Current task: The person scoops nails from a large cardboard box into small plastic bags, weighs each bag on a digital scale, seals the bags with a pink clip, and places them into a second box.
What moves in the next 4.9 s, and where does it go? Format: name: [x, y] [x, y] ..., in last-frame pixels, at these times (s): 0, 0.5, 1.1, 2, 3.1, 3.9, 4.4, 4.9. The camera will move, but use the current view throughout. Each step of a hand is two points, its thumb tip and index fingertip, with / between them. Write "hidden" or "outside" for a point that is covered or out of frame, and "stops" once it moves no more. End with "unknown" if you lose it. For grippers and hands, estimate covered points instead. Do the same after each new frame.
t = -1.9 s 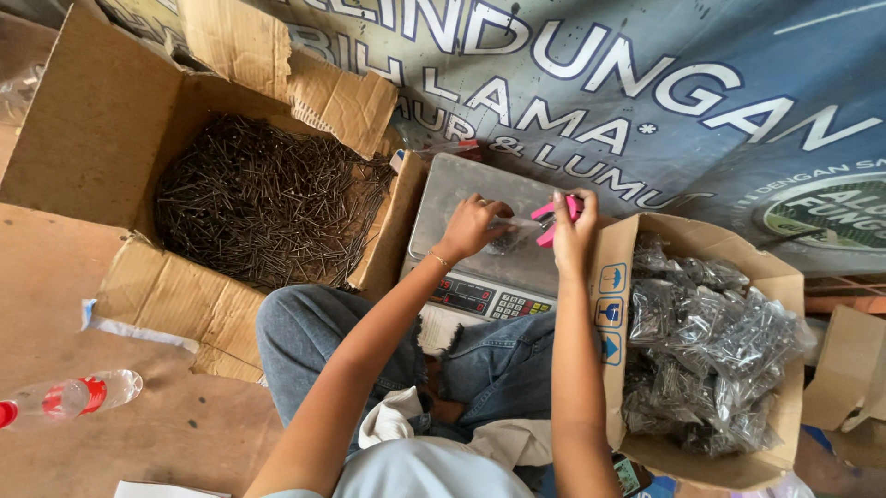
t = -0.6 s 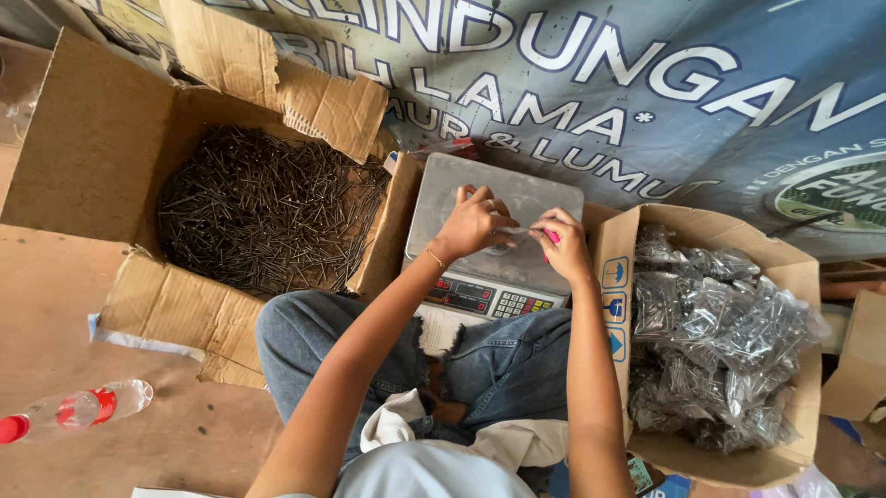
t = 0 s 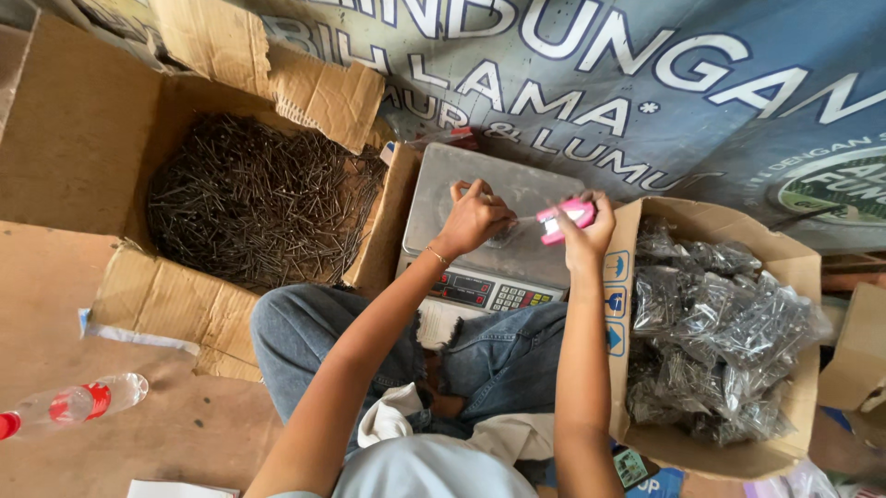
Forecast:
pink stapler: [568, 219] [545, 212] [533, 215] [533, 215] [529, 219] [428, 320] stops
filled plastic bag of nails: [501, 230] [503, 229] [501, 227] [501, 224] [493, 219] [499, 221] [497, 201] [496, 211]
left hand: [512, 224]/[507, 219] [514, 223]/[510, 219] [512, 220]/[506, 214] [511, 221]/[507, 214] [501, 230]/[492, 188] [490, 210]/[479, 198] [485, 237]/[476, 219] [471, 243]/[471, 238]
right hand: [548, 207]/[576, 202] [533, 212]/[546, 189] [526, 205]/[535, 188] [541, 179]/[546, 183] [548, 175]/[568, 188] [435, 272]/[441, 281] [506, 219]/[509, 227] [502, 241]/[515, 237]

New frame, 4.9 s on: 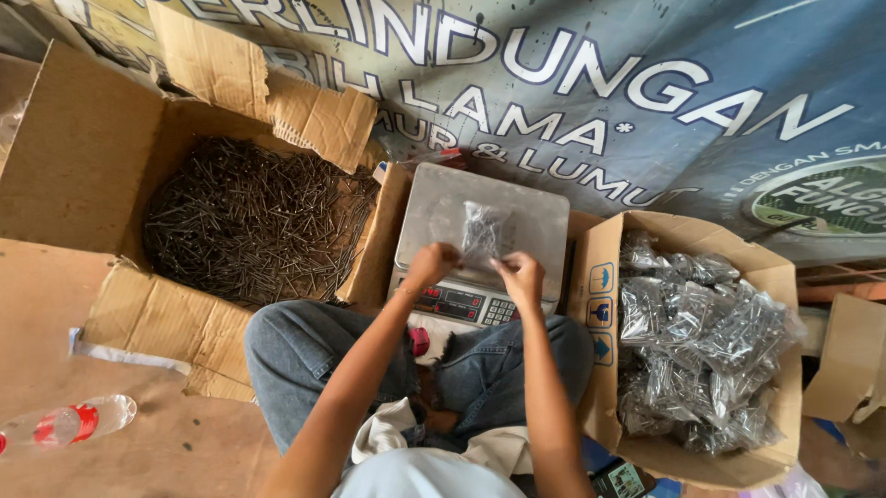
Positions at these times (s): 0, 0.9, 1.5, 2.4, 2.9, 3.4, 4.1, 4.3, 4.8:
filled plastic bag of nails: [483, 232] [525, 295] [711, 292] hidden hidden hidden hidden hidden hidden
left hand: [460, 264]/[459, 258] [529, 298]/[509, 287] [724, 297]/[706, 270] [587, 307]/[590, 291] [433, 343]/[424, 318] [436, 325]/[436, 326] [438, 323]/[439, 327] [427, 333]/[424, 317] [447, 338]/[449, 322]
right hand: [489, 260]/[502, 257] [525, 288]/[525, 291] [730, 294]/[733, 295] [594, 295]/[594, 285] [425, 323]/[421, 320] [461, 328]/[460, 331] [469, 328]/[474, 329] [468, 327]/[471, 326] [467, 330]/[467, 329]

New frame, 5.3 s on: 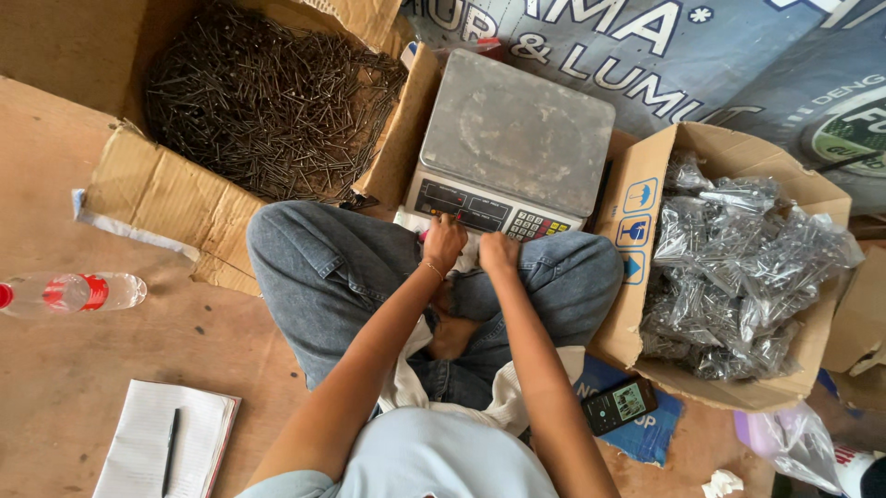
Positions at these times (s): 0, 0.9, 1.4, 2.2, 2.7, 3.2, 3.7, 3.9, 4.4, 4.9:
clear open plastic bag: hidden [455, 251] [448, 202] [447, 204] [494, 190] [382, 165] [289, 111] [267, 75] [257, 66] [246, 82]
left hand: [456, 239]/[459, 235] [448, 248]/[438, 222] [467, 229]/[461, 169] [420, 182]/[412, 196] [488, 231]/[457, 200] [348, 149]/[365, 160] [251, 83]/[261, 95] [223, 73]/[226, 54] [240, 74]/[229, 55] [248, 107]/[220, 69]
right hand: [488, 248]/[486, 251] [465, 242]/[460, 238] [521, 177]/[515, 195] [491, 206]/[495, 204] [507, 178]/[506, 211] [377, 166]/[385, 139] [305, 108]/[298, 103] [278, 52]/[265, 39] [254, 28]/[242, 5] [256, 98]/[247, 62]

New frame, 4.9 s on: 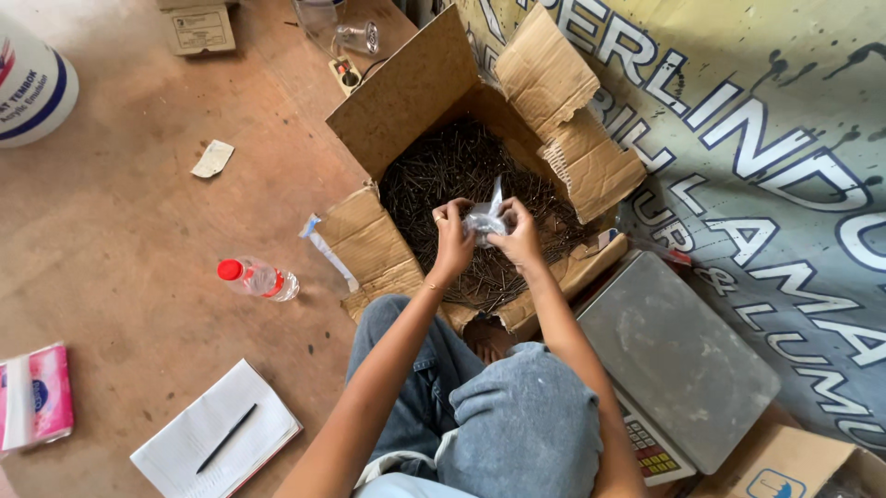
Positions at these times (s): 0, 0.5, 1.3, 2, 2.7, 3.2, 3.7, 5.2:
clear open plastic bag: [485, 221] [477, 229] [458, 234] [451, 240] [459, 249] [478, 243] [471, 236] [460, 244]
handful of nails: hidden hidden hidden hidden [516, 238] [486, 221] [476, 231] hidden
left hand: [470, 234]/[471, 202] [472, 237]/[469, 226] [447, 237]/[446, 224] [444, 247]/[444, 225] [449, 259]/[457, 234] [470, 251]/[478, 228] [468, 249]/[470, 221] [459, 247]/[458, 228]
right hand: [486, 238]/[499, 214] [491, 240]/[482, 240] [494, 230]/[499, 220] [472, 264]/[482, 232] [514, 247]/[510, 238] [482, 230]/[481, 221] [487, 243]/[478, 236] [486, 270]/[483, 265]

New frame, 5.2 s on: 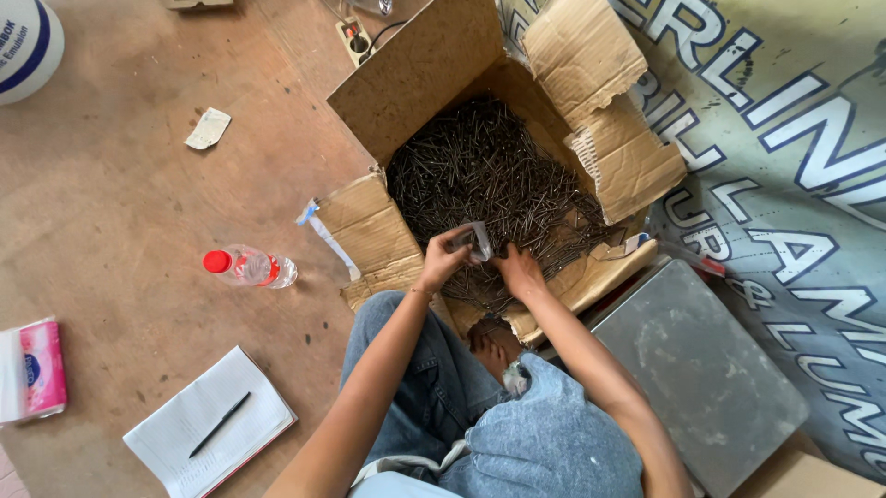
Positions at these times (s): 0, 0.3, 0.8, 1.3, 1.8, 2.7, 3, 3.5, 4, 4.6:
handful of nails: hidden [512, 254] [498, 234] hidden hidden hidden hidden hidden hidden hidden
handful of nails: hidden hidden hidden hidden hidden [523, 249] [506, 247] [490, 243] hidden hidden
right hand: [501, 271]/[497, 265] [510, 272]/[505, 249] [491, 239]/[487, 220] [500, 225]/[497, 209] [510, 265]/[497, 228] [528, 259]/[524, 250] [510, 254]/[505, 244] [494, 248]/[484, 236] [483, 259]/[500, 239] [496, 284]/[496, 247]

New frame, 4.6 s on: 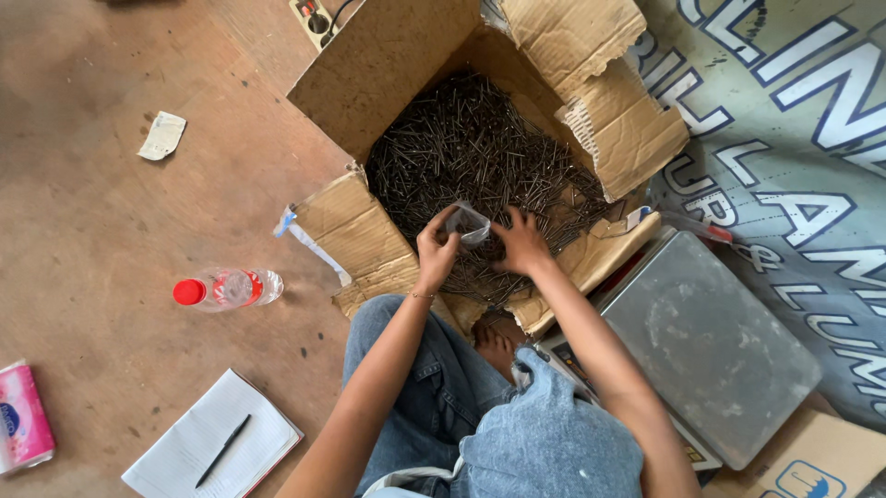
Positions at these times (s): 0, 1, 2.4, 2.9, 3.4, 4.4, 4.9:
handful of nails: hidden hidden hidden hidden [511, 223] [476, 226] hidden
right hand: [494, 268]/[490, 228] [493, 215]/[490, 203] [490, 217]/[472, 169] [496, 230]/[486, 206] [513, 234]/[509, 219] [480, 234]/[472, 223] [489, 236]/[494, 240]

